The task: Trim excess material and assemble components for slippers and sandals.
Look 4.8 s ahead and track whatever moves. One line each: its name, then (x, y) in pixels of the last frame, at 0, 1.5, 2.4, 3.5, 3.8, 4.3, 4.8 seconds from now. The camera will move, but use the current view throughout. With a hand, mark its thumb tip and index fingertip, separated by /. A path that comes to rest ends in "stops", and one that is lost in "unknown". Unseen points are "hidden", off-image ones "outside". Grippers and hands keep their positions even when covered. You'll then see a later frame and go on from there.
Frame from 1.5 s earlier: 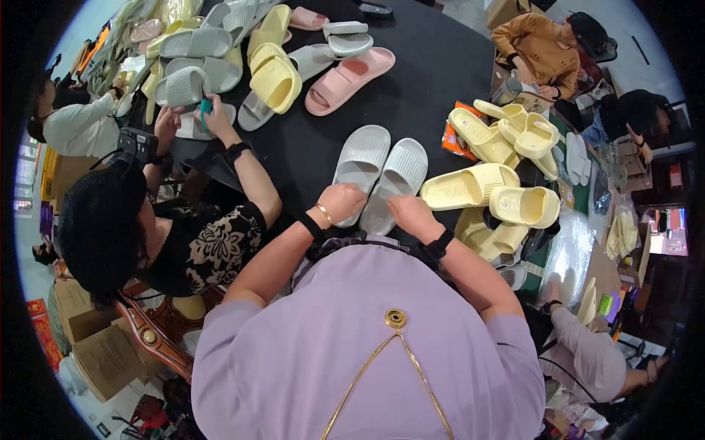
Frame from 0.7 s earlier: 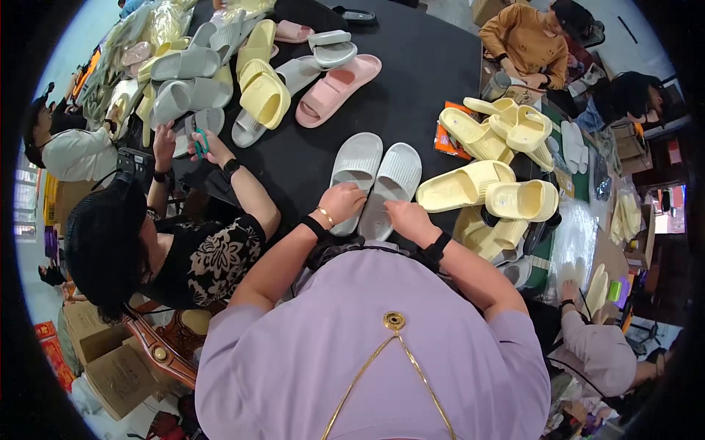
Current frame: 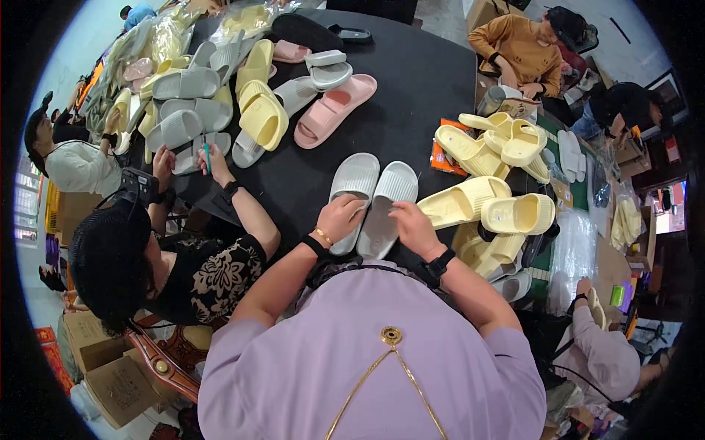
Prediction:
grey ribbed slipper: (351, 192) (352, 222) stops
left hand: (362, 212)/(362, 205) (379, 169)/(378, 168) (380, 165)/(379, 166) (378, 164)/(378, 165) (378, 166)/(376, 167) (381, 164)/(380, 163) (393, 171)/(391, 170)
right hand: (400, 223)/(394, 215) (398, 168)/(399, 165) (364, 245)/(363, 241) (387, 227)/(387, 227) (388, 219)/(388, 218) (380, 211)/(379, 206) (370, 210)/(372, 209)

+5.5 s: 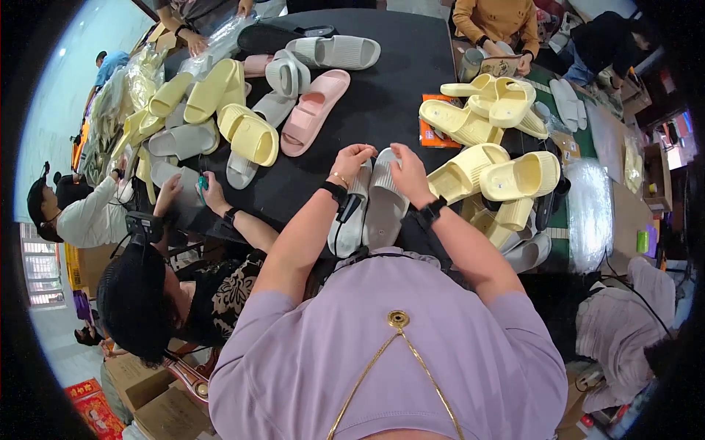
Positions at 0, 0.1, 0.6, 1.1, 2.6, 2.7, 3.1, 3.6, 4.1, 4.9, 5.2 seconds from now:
left hand: (370, 150)/(374, 151) (373, 151)/(376, 152) (364, 153)/(367, 153) (362, 153)/(369, 157) (369, 156)/(373, 154) (367, 154)/(370, 151) (365, 162)/(364, 156) (361, 158)/(363, 153) (368, 162)/(369, 158) (439, 199)/(441, 199) (381, 163)/(384, 162)
right hand: (394, 159)/(393, 147) (386, 154)/(386, 145) (381, 155)/(380, 155) (377, 158)/(377, 159) (378, 149)/(379, 144) (376, 147)/(376, 141) unknown

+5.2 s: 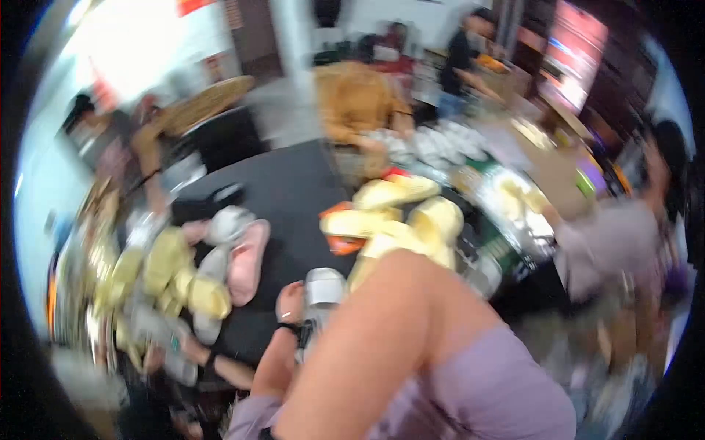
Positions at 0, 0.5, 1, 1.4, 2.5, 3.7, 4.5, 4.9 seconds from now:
grey ribbed slipper: (315, 331) (315, 331) (315, 331) (315, 331) (315, 331) (315, 331) (303, 303) (417, 210)
grey ribbed slipper: (324, 293) (324, 293) (324, 293) (324, 293) (324, 293) (317, 313) (318, 271) (436, 195)
yellow ribbed slipper: (210, 298) (210, 298) (210, 298) (210, 298) (210, 298) (214, 291) (226, 291) (284, 301)
yellow ribbed slipper: (196, 282) (196, 282) (196, 282) (196, 282) (196, 282) (195, 279) (200, 271) (269, 265)
left hand: (324, 284)/(327, 281) (316, 285)/(315, 279) (316, 285)/(315, 280) (316, 285)/(315, 279) (316, 285)/(316, 280) (224, 294)/(204, 302) (239, 304)/(232, 298) (287, 319)/(283, 307)
right hand: outside outside outside outside outside (336, 321)/(359, 317) (332, 295)/(338, 293) (457, 194)/(465, 194)

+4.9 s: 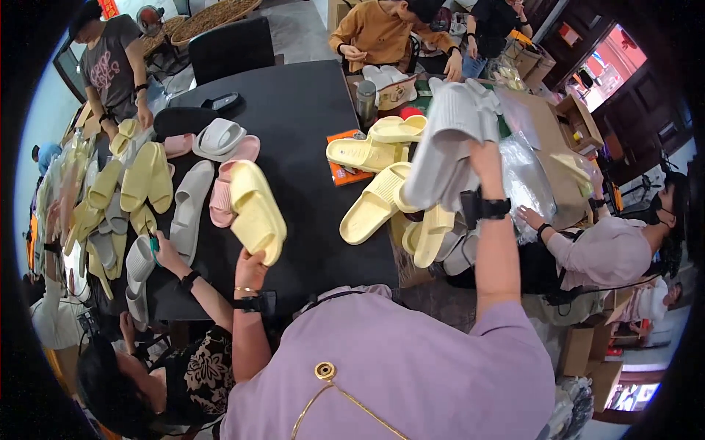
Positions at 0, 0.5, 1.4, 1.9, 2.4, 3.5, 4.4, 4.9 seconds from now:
grey ribbed slipper: (437, 148) (482, 184) (482, 184) (482, 184) (482, 184) (482, 184) hidden hidden
grey ribbed slipper: (468, 137) (485, 174) (485, 174) (485, 174) (485, 174) (485, 174) hidden hidden
yellow ribbed slipper: (261, 229) (289, 243) (282, 243) (311, 267) (298, 255) (302, 240) (305, 242) (307, 244)
yellow ribbed slipper: (248, 187) (280, 199) (276, 200) (356, 235) (362, 239) (339, 232) stops
pale yellow slide sandal: (376, 202) (374, 204) (439, 199) (436, 211) stops
left hand: (262, 250)/(259, 236) (281, 260)/(279, 252) (276, 262)/(275, 253) (297, 269)/(301, 256) (269, 254)/(267, 242) (286, 243)/(286, 220) (292, 254)/(287, 238) (291, 255)/(288, 240)
right hand: (470, 144)/(476, 147) (389, 197)/(397, 170) (460, 194)/(458, 172) (409, 196)/(414, 184) (391, 213)/(387, 210) (380, 224)/(385, 218) (390, 207)/(392, 209) (383, 200)/(387, 201)

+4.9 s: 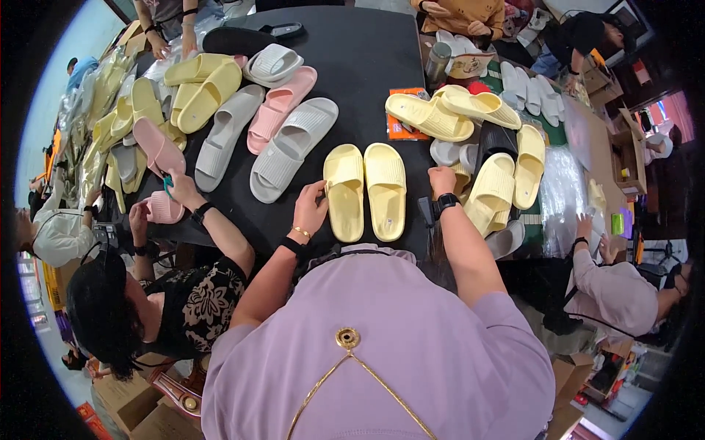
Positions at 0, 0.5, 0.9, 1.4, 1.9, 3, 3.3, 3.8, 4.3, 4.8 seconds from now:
left hand: (324, 199)/(325, 183) (319, 203)/(319, 187) (331, 196)/(332, 188) (335, 180)/(340, 191) (342, 217)/(336, 230) (347, 210)/(339, 222) (345, 199)/(338, 204) (328, 164)/(320, 162) (340, 156)/(332, 148) (348, 153)/(347, 146)
right hand: (431, 167)/(434, 169) (431, 172)/(430, 175) (382, 194)/(383, 194) (368, 227)/(370, 227) (394, 226)/(397, 225) (392, 222)/(395, 223) (386, 196)/(389, 194) (400, 188)/(397, 183) (381, 211)/(383, 201) (377, 195)/(377, 193)

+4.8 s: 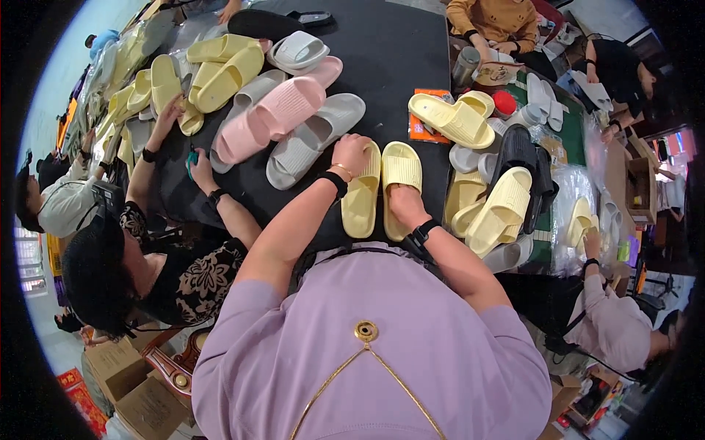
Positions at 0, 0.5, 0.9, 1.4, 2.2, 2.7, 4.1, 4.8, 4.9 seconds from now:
yellow ribbed slipper: (361, 191) (361, 206) stops
yellow ribbed slipper: (402, 184) (403, 180) (401, 184) (402, 189) (402, 189) (395, 208) stops
left hand: (368, 148)/(368, 141) (401, 154)/(393, 149) (391, 152)/(389, 153) (398, 163)/(391, 159) (389, 156)/(388, 154) (385, 156)/(383, 157) (377, 160)/(377, 159) stops
right hand: (392, 194)/(392, 191) (391, 193)/(392, 194) (388, 199)/(389, 197) (388, 202)/(388, 201) (392, 208)/(392, 205) (389, 163)/(386, 155) (384, 164)/(385, 164) stops

